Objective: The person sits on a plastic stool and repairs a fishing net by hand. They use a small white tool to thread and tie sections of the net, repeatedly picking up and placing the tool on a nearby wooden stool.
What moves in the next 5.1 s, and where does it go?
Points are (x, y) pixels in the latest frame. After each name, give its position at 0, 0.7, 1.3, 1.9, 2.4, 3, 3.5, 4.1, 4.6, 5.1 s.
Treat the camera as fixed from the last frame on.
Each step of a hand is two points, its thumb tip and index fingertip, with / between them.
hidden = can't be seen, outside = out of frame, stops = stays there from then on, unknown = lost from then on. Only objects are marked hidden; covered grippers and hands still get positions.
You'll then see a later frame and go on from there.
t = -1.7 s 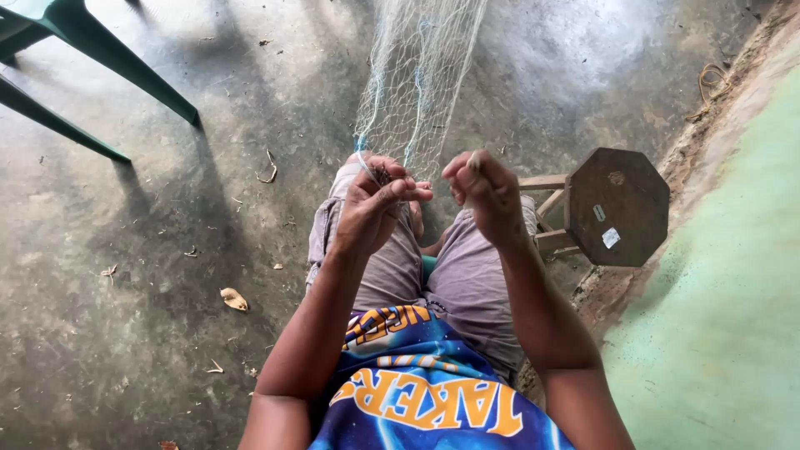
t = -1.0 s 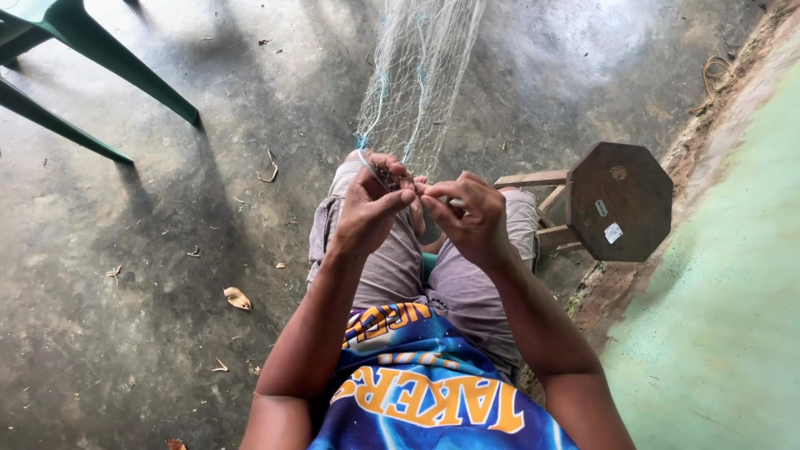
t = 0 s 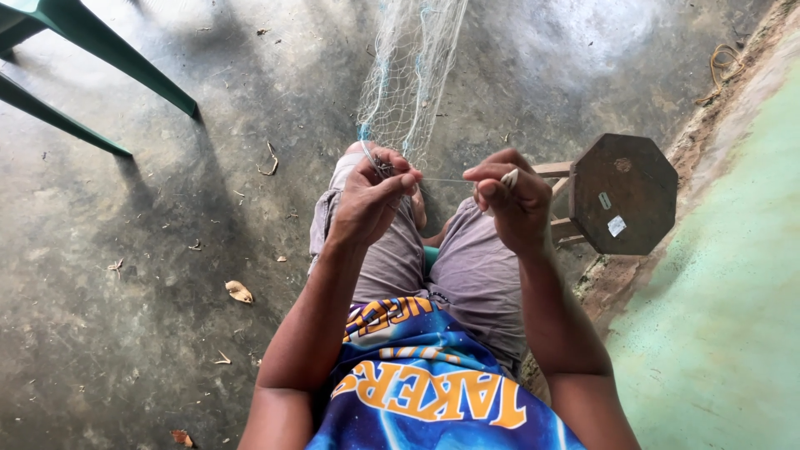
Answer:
white fishing net with blue rope: (409, 75) (407, 76) (394, 73) (395, 64) (409, 47) (433, 15) (473, 13) (525, 73) (488, 54) (479, 36)
white netting needle: (509, 180) (538, 72) (500, 110) (474, 136) (497, 161) (502, 194) (462, 206) hidden hidden hidden
small razor blade: (605, 200) (605, 200) (605, 200) (605, 200) (605, 200) (605, 200) (605, 200) (605, 200) (589, 200) (574, 200)
left hand: (412, 179)/(402, 162) (410, 176)/(400, 164) (404, 167)/(388, 154) (407, 160)/(387, 152) (420, 160)/(400, 156) (431, 160)/(409, 156) (458, 162)/(434, 164) (461, 183)/(437, 187) (428, 167)/(407, 175) (449, 163)/(432, 166)
right hand: (484, 182)/(469, 177) (550, 21)/(513, 47) (505, 87)/(499, 104) (459, 139)/(460, 140) (477, 155)/(469, 155) (483, 192)/(474, 194) (482, 187)/(447, 188) (543, 208)/(537, 206) (573, 195)/(620, 194) (573, 200)/(580, 195)

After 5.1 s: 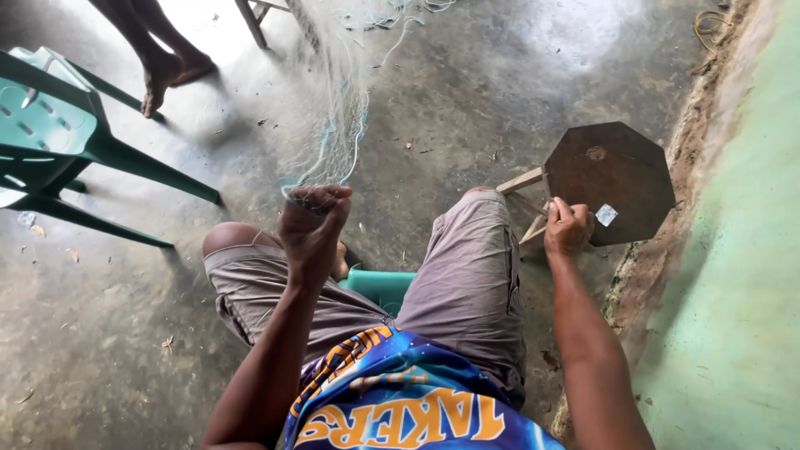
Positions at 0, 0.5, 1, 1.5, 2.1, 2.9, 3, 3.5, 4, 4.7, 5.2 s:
white fishing net with blue rope: (338, 94) (372, 95) (381, 90) (366, 87) (340, 97) (340, 103) (341, 104) (340, 107) (336, 101) (303, 65) (329, 89)
white netting needle: hidden hidden (418, 230) (418, 230) (418, 230) (418, 230) (418, 230) (418, 230) (418, 230) (495, 191) (617, 188)
small razor blade: (551, 202) (431, 187) (422, 193) (418, 172) (397, 170) (399, 173) (398, 174) (397, 183) (394, 194) (603, 87) (755, 66)
left hand: (351, 199)/(332, 205) (400, 202)/(385, 206) (410, 188)/(401, 188) (397, 172)/(383, 172) (372, 172)/(357, 169) (371, 175)/(358, 172) (371, 176)/(358, 172) (370, 183)/(358, 178) (372, 195)/(360, 188) (327, 179)/(314, 181) (320, 179)/(308, 179)
right hand: (552, 203)/(557, 197) (443, 185)/(444, 182) (432, 187)/(425, 178) (419, 178)/(419, 172) (400, 171)/(400, 171) (401, 174)/(399, 174) (401, 174)/(398, 174) (396, 184)/(394, 184) (391, 197)/(391, 197) (588, 105)/(593, 110) (741, 77)/(743, 85)

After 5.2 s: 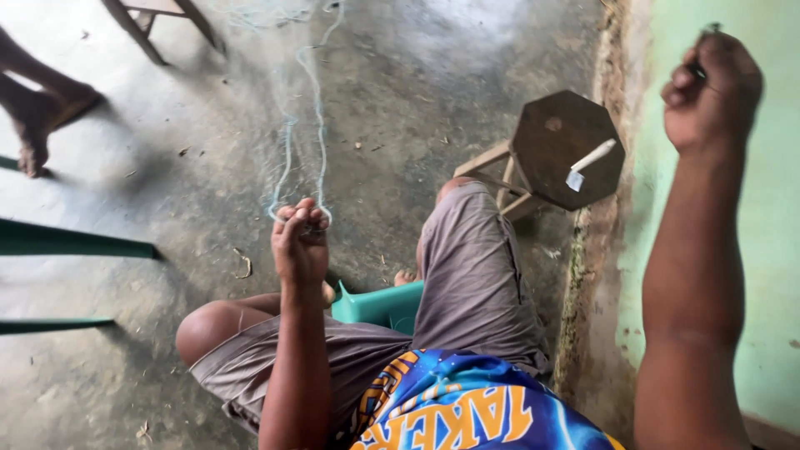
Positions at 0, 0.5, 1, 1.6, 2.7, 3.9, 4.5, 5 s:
white fishing net with blue rope: (294, 112) (320, 90) (336, 97) (335, 105) (352, 131) (331, 150) (345, 142) (342, 121)
white netting needle: (592, 156) (567, 150) stops
small razor blade: (711, 30) (612, 86) (641, 103) (545, 143) stops
left hand: (306, 213)/(294, 217) (307, 226)/(298, 228) (319, 223)/(311, 223) (337, 228)/(328, 232) (343, 217)/(344, 218) (280, 232)/(274, 230) (290, 234)/(288, 228) (319, 224)/(317, 221)
right hand: (701, 42)/(705, 49) (612, 88)/(614, 89) (650, 103)/(649, 98) (523, 141)/(521, 143) (523, 182)/(511, 183) (519, 187)/(511, 193) (522, 188)/(510, 191) (555, 181)/(542, 176)

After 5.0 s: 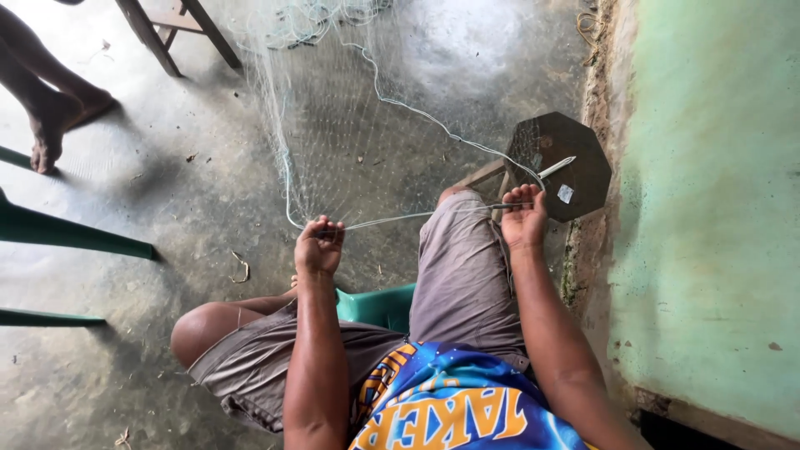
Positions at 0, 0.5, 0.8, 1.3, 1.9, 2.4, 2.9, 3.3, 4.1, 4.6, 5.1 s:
white fishing net with blue rope: (350, 125) (371, 113) (369, 121) (372, 130) (381, 133) (378, 132) (424, 130) (402, 134) (395, 108) (392, 118) (390, 119)
small razor blade: (536, 160) (536, 160) (536, 160) (536, 160) (536, 160) (536, 160) (536, 160) (536, 160) (536, 160) (525, 163) (496, 170)
left hand: (323, 221)/(321, 218) (347, 219)/(339, 220) (344, 221)/(337, 220) (334, 221)/(328, 220) (331, 218)/(326, 219) (320, 205)/(318, 208) (430, 219)/(439, 197) (431, 244)/(430, 217) (401, 206)/(392, 201) (410, 199)/(400, 189) (401, 188)/(389, 187)
right hand: (545, 189)/(533, 184) (568, 181)/(557, 176) (561, 183)/(550, 179) (555, 186)/(541, 180) (558, 184)/(541, 179) (550, 187)/(534, 186) (494, 199)/(477, 202) (473, 199)/(458, 203) (512, 168)/(535, 162) (510, 178)/(524, 162) (526, 174)/(526, 172)

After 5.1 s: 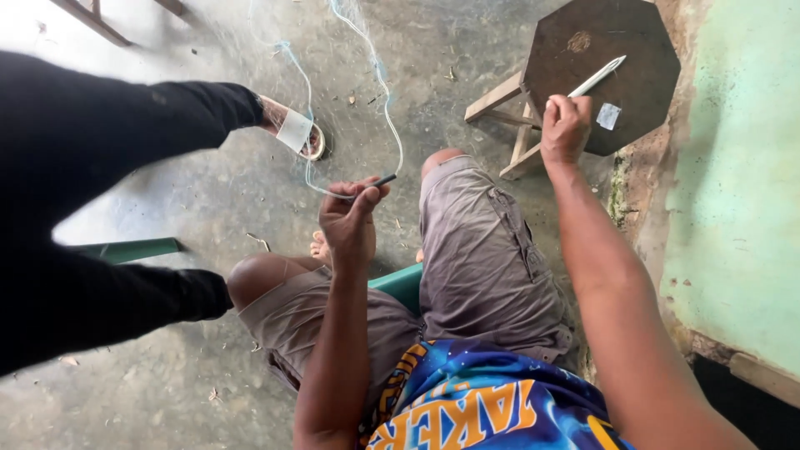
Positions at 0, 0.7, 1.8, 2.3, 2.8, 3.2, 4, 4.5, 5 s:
white fishing net with blue rope: (338, 100) (320, 107) (315, 114) (313, 121) (324, 118) (330, 120) (334, 127) stops
small razor blade: (505, 115) (426, 165) (399, 190) (407, 187) (402, 191) (395, 192) (401, 193) stops
left hand: (373, 189)/(358, 191) (357, 190)/(348, 195) (379, 211)/(350, 215) (370, 207)/(344, 217) (383, 202)/(360, 215) (389, 201)/(367, 216) (392, 205)/(367, 220) stops
right hand: (552, 101)/(552, 98) (427, 175)/(429, 165) (399, 195)/(408, 192) (410, 192)/(414, 189) (403, 196)/(406, 191) (401, 202)/(398, 189) (400, 196)/(397, 196) stops

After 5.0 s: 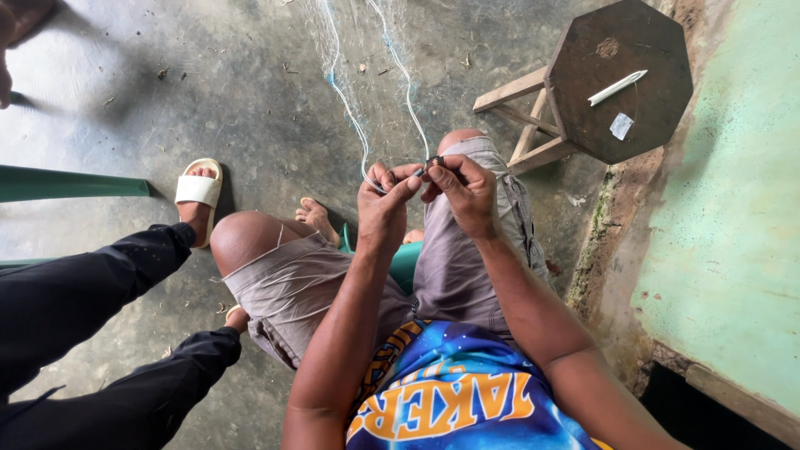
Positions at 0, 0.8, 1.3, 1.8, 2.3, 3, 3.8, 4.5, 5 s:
white fishing net with blue rope: (372, 85) (367, 87) (372, 82) (338, 38) (341, 75) (374, 70) (344, 80) (372, 90) (384, 47)
small razor blade: (434, 162) (430, 161) (436, 173) (602, 119) (604, 129) stops
left hand: (421, 180)/(391, 187) (421, 179)/(389, 188) (408, 180)/(380, 187) (375, 188)/(343, 177) (388, 267)/(382, 261) (266, 203)/(266, 190) (272, 207)/(268, 204) (258, 194)/(254, 187) (373, 184)/(401, 167)
right hand: (431, 167)/(429, 171) (432, 164)/(428, 171) (436, 175)/(433, 180) (605, 121)/(612, 114) (513, 125)/(495, 132) (620, 140)/(612, 128) (588, 148)/(574, 140) (623, 141)/(608, 130) (465, 189)/(453, 187)

